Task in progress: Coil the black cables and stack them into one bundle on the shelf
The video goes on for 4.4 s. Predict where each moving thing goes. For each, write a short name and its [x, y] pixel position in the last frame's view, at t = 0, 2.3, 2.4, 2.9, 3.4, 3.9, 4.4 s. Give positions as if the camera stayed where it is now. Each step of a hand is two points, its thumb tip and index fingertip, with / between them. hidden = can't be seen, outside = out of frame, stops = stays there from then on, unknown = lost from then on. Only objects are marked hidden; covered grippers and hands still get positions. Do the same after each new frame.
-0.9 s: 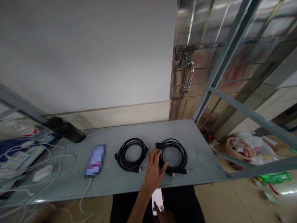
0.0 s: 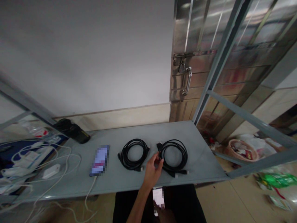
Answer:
black cable: [173, 156] [186, 157] [186, 152] [189, 155] [166, 163] [128, 156] [130, 155]
left hand: [163, 159]/[162, 153] [96, 163]/[94, 163] [90, 161]/[89, 156] [84, 154]/[89, 148] [120, 156]/[121, 148] [116, 159]/[119, 155] [114, 166]/[110, 158]

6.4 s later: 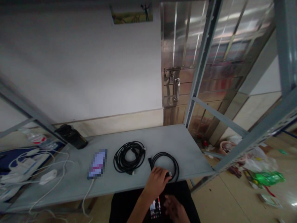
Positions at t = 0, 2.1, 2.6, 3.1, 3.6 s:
black cable coil: [129, 157] [129, 157] [129, 158] [131, 157] [142, 156]
black cable: [165, 166] [160, 158] [129, 158] hidden hidden
left hand: [170, 177]/[169, 176] [114, 152]/[117, 152] [110, 160]/[113, 154] [122, 160]/[120, 150] [136, 156]/[133, 145]
right hand: [164, 203]/[162, 199] [189, 150]/[186, 140] [129, 168]/[122, 165] [128, 184]/[132, 164] [142, 174]/[143, 156]

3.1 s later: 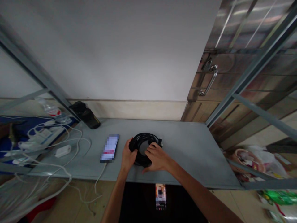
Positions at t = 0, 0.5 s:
black cable coil: [145, 149] [156, 149]
left hand: [135, 150]/[133, 138] [150, 148]/[147, 136]
right hand: [142, 177]/[145, 156] [157, 170]/[159, 150]

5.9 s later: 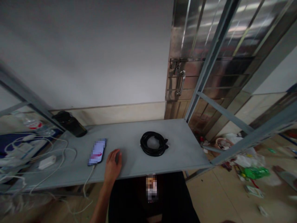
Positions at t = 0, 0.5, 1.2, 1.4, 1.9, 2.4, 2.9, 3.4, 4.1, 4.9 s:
black cable coil: [154, 144] [154, 144] [154, 144] [154, 144] [153, 143] [167, 140] [169, 139] [166, 143] stops
left hand: [121, 154]/[120, 150] [121, 154]/[120, 151] [120, 154]/[120, 151] [120, 154]/[120, 151] [119, 154]/[119, 151] [119, 154]/[119, 151] [119, 155]/[119, 152] [118, 155]/[118, 153] [119, 155]/[119, 153] [170, 128]/[165, 121]

